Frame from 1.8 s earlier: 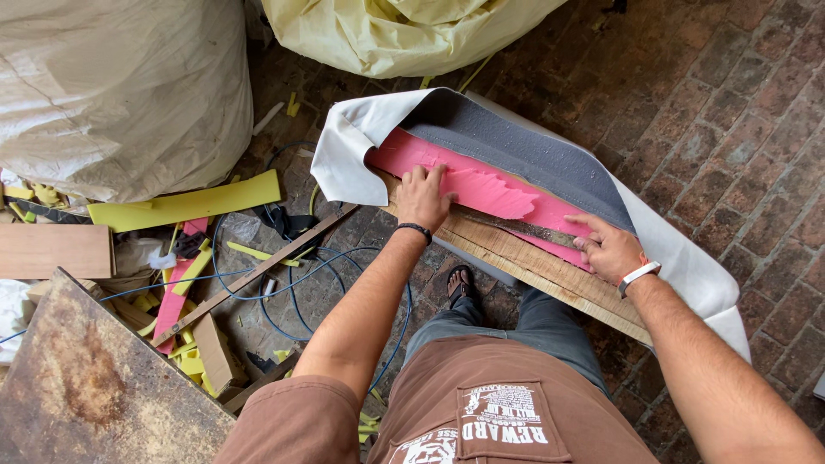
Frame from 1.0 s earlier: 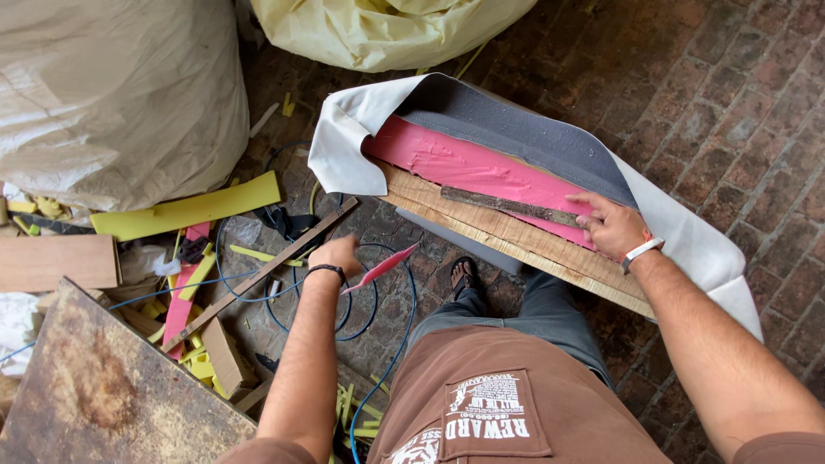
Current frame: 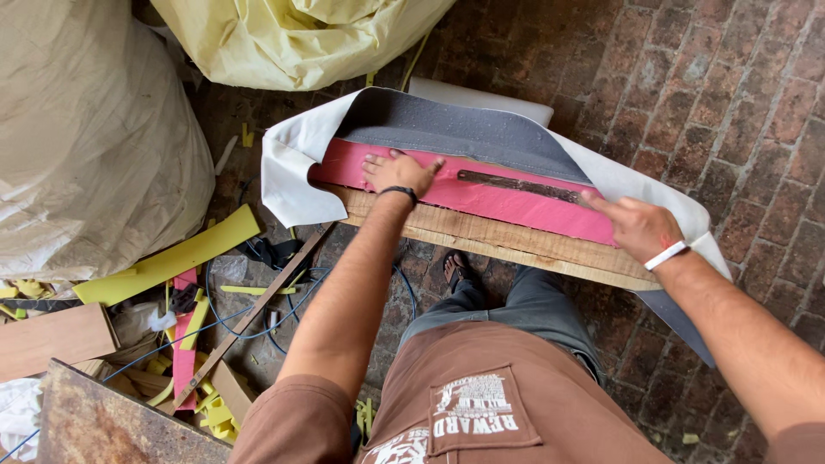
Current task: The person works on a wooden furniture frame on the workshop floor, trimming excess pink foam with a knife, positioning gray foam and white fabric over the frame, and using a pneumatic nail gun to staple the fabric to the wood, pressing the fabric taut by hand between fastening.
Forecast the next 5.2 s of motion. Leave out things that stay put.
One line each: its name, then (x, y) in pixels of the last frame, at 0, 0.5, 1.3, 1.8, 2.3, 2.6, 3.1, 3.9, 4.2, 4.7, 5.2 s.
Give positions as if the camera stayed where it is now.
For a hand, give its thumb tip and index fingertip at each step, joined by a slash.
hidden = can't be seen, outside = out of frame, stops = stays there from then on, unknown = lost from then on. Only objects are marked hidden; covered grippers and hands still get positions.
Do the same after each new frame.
long metal knife blade: (526, 187) (521, 187) (543, 199) (536, 202) (529, 211) (539, 225) (512, 223) (581, 122) (564, 149) (537, 151) (541, 129)
pink foam offcut: hidden hidden hidden hidden hidden (507, 199) (486, 231) (475, 246) (475, 246) (481, 249) (434, 264)
left hand: (441, 155)/(390, 152) (446, 153)/(390, 148) (454, 152)/(391, 130) (454, 154)/(389, 129) (448, 156)/(385, 129) (447, 160)/(386, 133) (445, 164)/(389, 142) (425, 187)/(377, 152) (425, 200)/(378, 161) (463, 234)/(460, 228) (454, 250)/(455, 233)
right hand: (611, 210)/(574, 193) (600, 208)/(563, 191) (615, 215)/(581, 198) (602, 221)/(571, 201) (570, 231)/(558, 209) (594, 246)/(567, 225) (578, 255)/(556, 235) (630, 197)/(624, 184) (622, 210)/(615, 202) (602, 203)/(597, 193) (594, 190)/(590, 183)

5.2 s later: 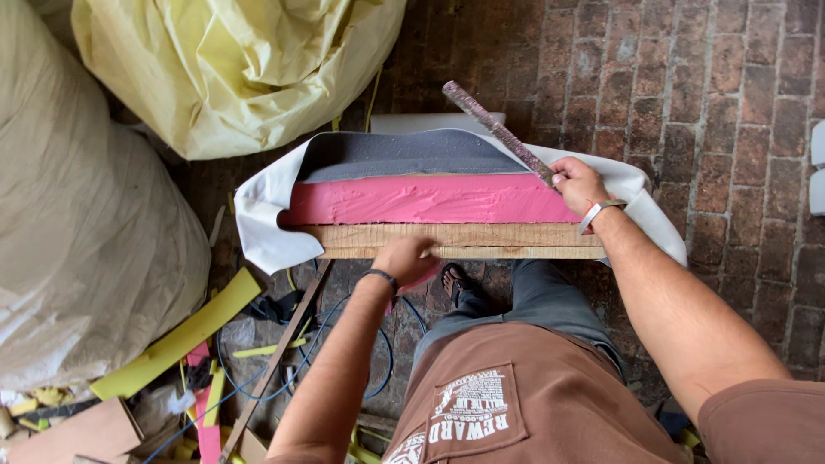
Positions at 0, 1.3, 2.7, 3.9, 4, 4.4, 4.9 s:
wooden furniture frame with pink foam: (445, 217) (442, 200) (467, 207) (477, 188) stops
white fabric cover with gray backing: (432, 150) (457, 131) (459, 148) (465, 192) stops
long metal knife blade: (500, 133) (561, 160) (561, 160) (561, 160) (561, 160) (560, 163) (567, 180)
left hand: (436, 259)/(435, 243) (497, 201)/(448, 161) (555, 162)/(537, 148) (545, 200)/(523, 194) (545, 203)/(523, 197) (543, 205)/(522, 199) (538, 206)/(521, 200)
right hand: (551, 173)/(546, 168) (599, 188)/(595, 157) (599, 195)/(600, 172) (548, 218)/(555, 214) (545, 214)/(552, 212) (533, 210)/(547, 209) (556, 217)/(551, 207)

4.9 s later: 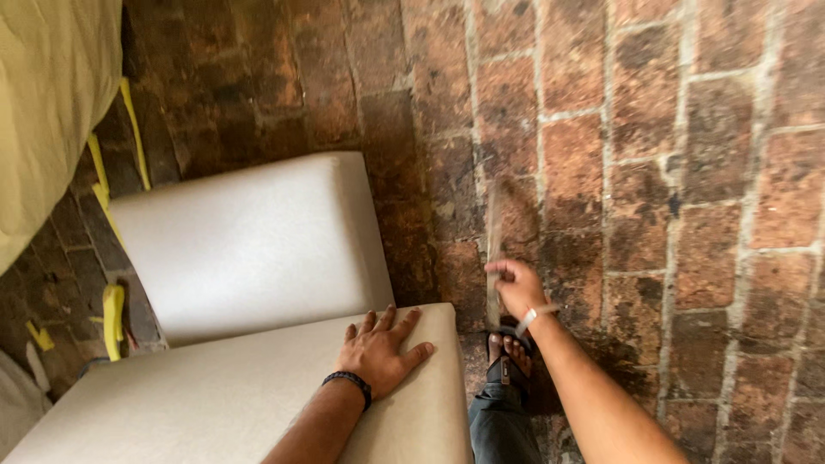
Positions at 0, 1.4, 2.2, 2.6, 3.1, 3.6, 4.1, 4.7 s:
wooden furniture frame with pink foam: (258, 406) outside outside outside outside outside outside outside
white fabric cover with gray backing: (251, 393) outside outside outside outside outside outside outside
long metal knife blade: (494, 251) outside outside outside outside hidden hidden hidden
left hand: (433, 345)/(413, 309) outside outside outside outside outside outside outside
right hand: (497, 283)/(487, 266) outside outside outside outside outside outside outside

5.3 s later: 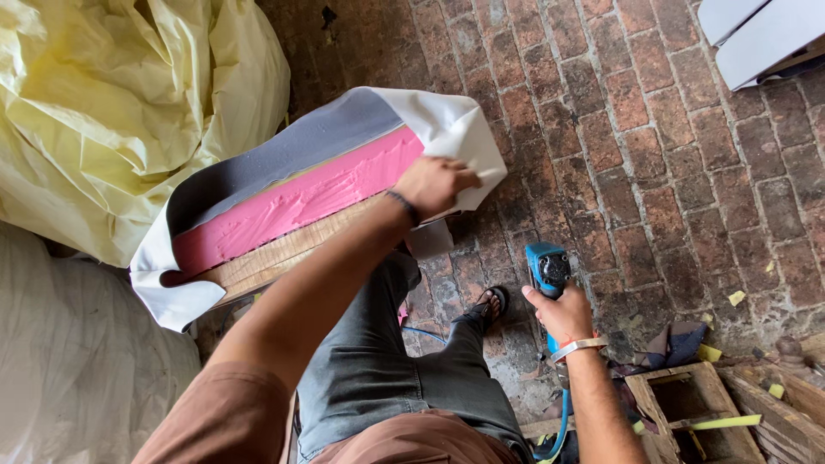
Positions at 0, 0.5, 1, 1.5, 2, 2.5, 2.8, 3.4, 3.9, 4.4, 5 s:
wooden furniture frame with pink foam: (316, 213) (312, 206) (312, 202) (311, 183) (314, 173) (315, 169) (313, 184) (324, 188) (333, 181) (307, 163) (294, 183)
white fabric cover with gray backing: (294, 148) (294, 145) (290, 140) (290, 123) (296, 117) (294, 116) (289, 127) (301, 127) (302, 121) (261, 117) (250, 135)
blue pneumatic nail gun: (548, 277) (530, 208) (508, 176) (525, 222) (506, 192) (492, 193) (481, 188) (470, 140) (380, 168) (346, 152) (363, 164)
left hand: (458, 185)/(481, 180) (446, 205)/(467, 190) (440, 204)/(469, 185) (481, 142)/(476, 103) (469, 165)/(478, 108) (418, 196)/(433, 132) (409, 198)/(427, 144) (336, 255)/(301, 223) (351, 242)/(312, 208) (238, 262)/(201, 236) (216, 259)/(216, 249)
right hand: (527, 291)/(541, 298) (517, 232)/(527, 234) (506, 203)/(515, 207) (506, 242)/(520, 234) (486, 208)/(494, 201) (476, 212)/(481, 205) (464, 207)/(474, 205) (467, 159)/(480, 163) (387, 175)/(399, 177) (367, 172)/(383, 158) (385, 174)/(393, 171)

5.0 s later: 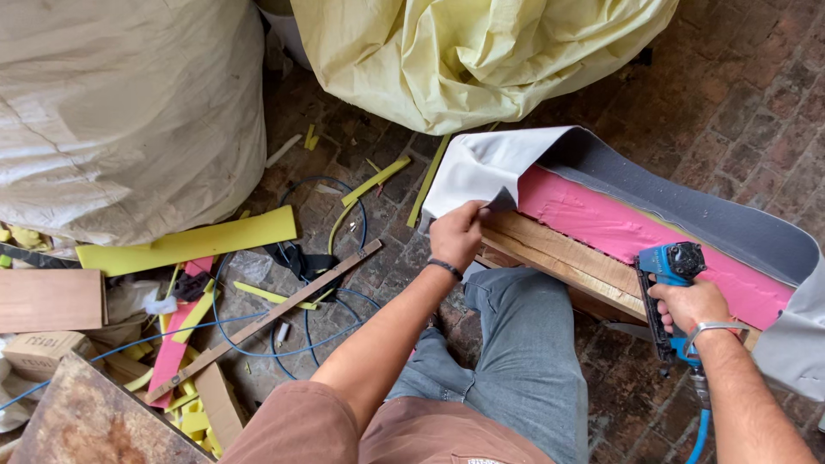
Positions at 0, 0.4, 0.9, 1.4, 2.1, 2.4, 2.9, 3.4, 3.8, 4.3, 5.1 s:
wooden furniture frame with pink foam: (625, 251) (620, 258) (636, 261) (638, 246) (638, 246) (638, 246) (638, 246) (634, 258) (630, 274) (599, 285) (578, 298)
white fabric cover with gray backing: (670, 200) (659, 205) (662, 217) (666, 210) (666, 196) (671, 196) (663, 200) (658, 198) (665, 216) (642, 236) (624, 236)
blue pneumatic nail gun: (670, 284) (659, 289) (489, 212) (521, 227) (468, 251) (471, 254) (453, 250) (453, 260) (535, 294) (622, 403) (629, 463)
left hand: (477, 219)/(484, 211) (471, 256)/(481, 249) (468, 258)/(480, 249) (452, 227)/(446, 221) (456, 200)/(439, 178) (452, 196)/(472, 175) (444, 199)/(468, 179) (438, 210)/(460, 186) (436, 227)/(451, 199) (535, 330)/(542, 274) (490, 329)/(515, 275)
right hand: (654, 293)/(658, 296) (635, 300)/(646, 308) (483, 234)/(487, 237) (507, 254)/(511, 237) (482, 281)/(479, 235) (484, 280)/(483, 238) (467, 273)/(471, 241) (469, 285)/(472, 246) (527, 323)/(556, 282) (593, 410)/(633, 400) (598, 462)/outside

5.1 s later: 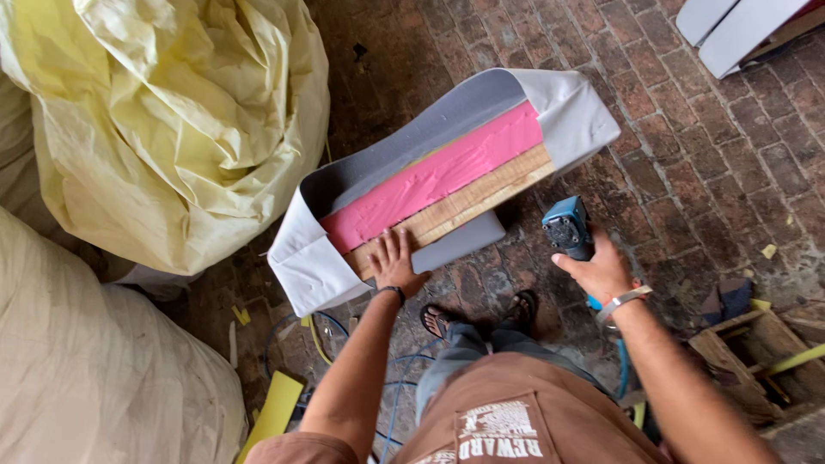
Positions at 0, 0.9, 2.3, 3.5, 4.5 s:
wooden furniture frame with pink foam: (441, 193) (447, 201) (428, 181) (456, 218) (480, 244)
white fabric cover with gray backing: (412, 135) (418, 138) (399, 124) (426, 164) (439, 184)
blue pneumatic nail gun: (570, 233) (535, 220) outside hidden hidden
left hand: (430, 274)/(400, 228) (432, 245)/(439, 197) (440, 245)/(422, 181) (472, 261)/(450, 222) (440, 228)/(442, 225)
right hand: (558, 257)/(576, 230) (516, 240)/(534, 228) outside (504, 257)/(502, 239) (479, 200)/(468, 211)

